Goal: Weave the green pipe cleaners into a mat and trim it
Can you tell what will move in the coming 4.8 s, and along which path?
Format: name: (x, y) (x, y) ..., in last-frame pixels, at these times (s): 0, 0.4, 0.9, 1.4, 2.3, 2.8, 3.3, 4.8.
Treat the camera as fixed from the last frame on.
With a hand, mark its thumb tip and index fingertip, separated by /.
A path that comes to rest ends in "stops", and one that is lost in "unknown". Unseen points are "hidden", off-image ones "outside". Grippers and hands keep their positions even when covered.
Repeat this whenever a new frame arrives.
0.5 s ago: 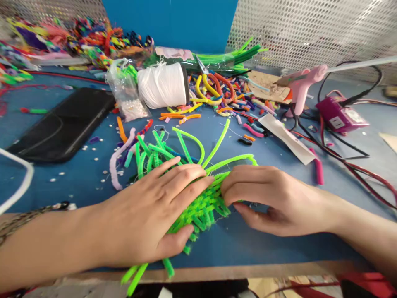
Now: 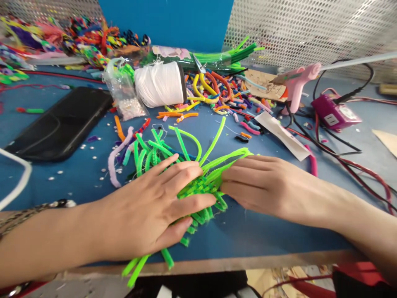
green woven pipe cleaner mat: (194, 190) (196, 190) (196, 189) (196, 188) (214, 183) (207, 183) (202, 183) (203, 185)
left hand: (187, 212)/(211, 200) (187, 215)/(219, 205) (184, 215)/(215, 207) (189, 218)/(214, 204) (212, 216)/(232, 191) (206, 207)/(227, 194) (206, 205)/(227, 193) (202, 207)/(229, 197)
right hand: (231, 195)/(226, 198) (238, 196)/(245, 202) (232, 192)/(234, 200) (243, 197)/(231, 200) (245, 186)/(241, 183) (248, 195)/(236, 193) (242, 193)/(240, 194) (239, 187)/(235, 191)

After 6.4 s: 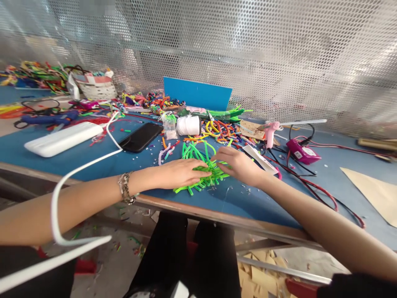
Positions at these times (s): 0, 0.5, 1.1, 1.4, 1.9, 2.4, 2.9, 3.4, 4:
left hand: (199, 179)/(210, 176) (198, 179)/(211, 177) (198, 179)/(211, 174) (198, 179)/(211, 174) (197, 175)/(207, 165) (193, 190)/(195, 171) (199, 176)/(195, 172) (199, 179)/(200, 166) (188, 168)/(194, 146)
right hand: (217, 165)/(211, 166) (215, 166)/(211, 166) (218, 167)/(208, 164) (220, 168)/(209, 166) (219, 166)/(210, 165) (211, 178)/(209, 169) (216, 181)/(211, 168) stops

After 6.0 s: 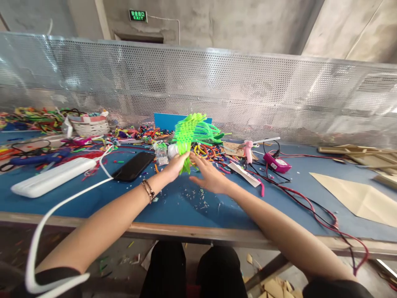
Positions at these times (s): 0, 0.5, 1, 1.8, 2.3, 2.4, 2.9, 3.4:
green woven pipe cleaner mat: (189, 134) (151, 111) (183, 127) (181, 125) (181, 125) (178, 123) (201, 129) (211, 139)
scissors with yellow and red handles: (198, 149) (198, 149) (207, 144) (220, 137) (234, 153) (230, 163) (223, 173) (225, 177)
left hand: (189, 152)/(193, 155) (162, 134)/(165, 138) (180, 150)/(180, 154) (183, 143)/(183, 151) (179, 140)/(184, 151) (179, 139)/(183, 150) (191, 148)/(188, 158) (198, 159)/(200, 167)
right hand: (190, 178)/(188, 158) (225, 164)/(225, 169) (194, 149)/(196, 146) (213, 137)/(215, 137) (236, 168)/(228, 164) (230, 182)/(223, 172) (220, 191)/(215, 176) (220, 192)/(211, 174)

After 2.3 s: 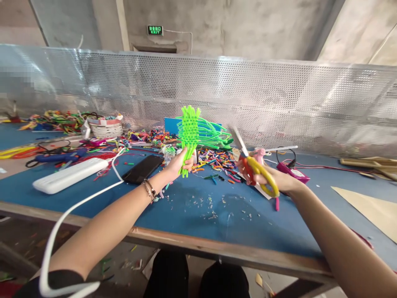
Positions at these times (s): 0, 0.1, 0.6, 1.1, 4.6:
green woven pipe cleaner mat: (192, 130) (189, 128) (213, 134) (222, 145) (215, 174)
scissors with yellow and red handles: (250, 162) (244, 172) (235, 182) (237, 186) (246, 166)
left hand: (189, 145)/(193, 156) (189, 144)/(193, 155) (201, 153)/(197, 164) (207, 165)/(210, 174) (213, 182)/(208, 181)
right hand: (250, 178)/(239, 173) (243, 192)/(234, 180) (231, 201)/(224, 184) (231, 202)/(220, 182) (250, 165)/(248, 179)

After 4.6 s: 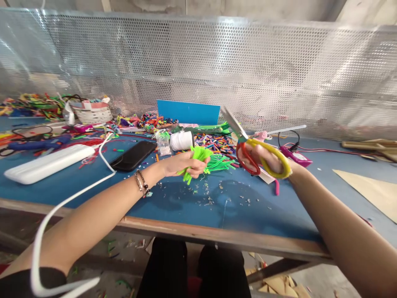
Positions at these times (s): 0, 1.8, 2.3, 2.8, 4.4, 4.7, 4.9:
green woven pipe cleaner mat: (210, 159) (210, 159) (210, 159) (210, 159) (198, 159) (199, 165) (208, 163)
scissors with yellow and red handles: (249, 147) hidden outside (361, 103) (266, 138) stops
bunch of lime green pipe cleaner pieces: (191, 168) (267, 160) (309, 174) (305, 173) (313, 177) stops
left hand: (209, 167)/(204, 166) (259, 165)/(260, 163) (291, 167)/(301, 172) (290, 170)/(300, 169) (167, 170)/(185, 161) (186, 156)/(175, 167) (197, 171)/(192, 169)

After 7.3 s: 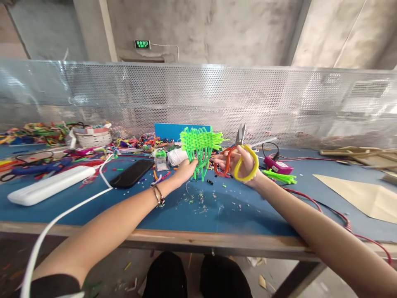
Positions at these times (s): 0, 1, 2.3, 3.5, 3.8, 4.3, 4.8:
green woven pipe cleaner mat: (200, 144) (167, 137) (215, 150) (234, 137) (217, 146) stops
scissors with yellow and red handles: (239, 154) (244, 151) (243, 153) (264, 145) (247, 150) (247, 150) (242, 154)
left hand: (197, 160)/(193, 168) (180, 151)/(176, 149) (216, 180)/(216, 172) (153, 144)/(155, 141) (187, 145)/(190, 142) (158, 134)/(161, 140) unknown
right hand: (235, 144)/(227, 156) (236, 146)/(239, 163) (223, 156)/(228, 156) (242, 146)/(247, 146) (229, 153)/(234, 154) (228, 153)/(232, 157) (223, 158)/(224, 158)

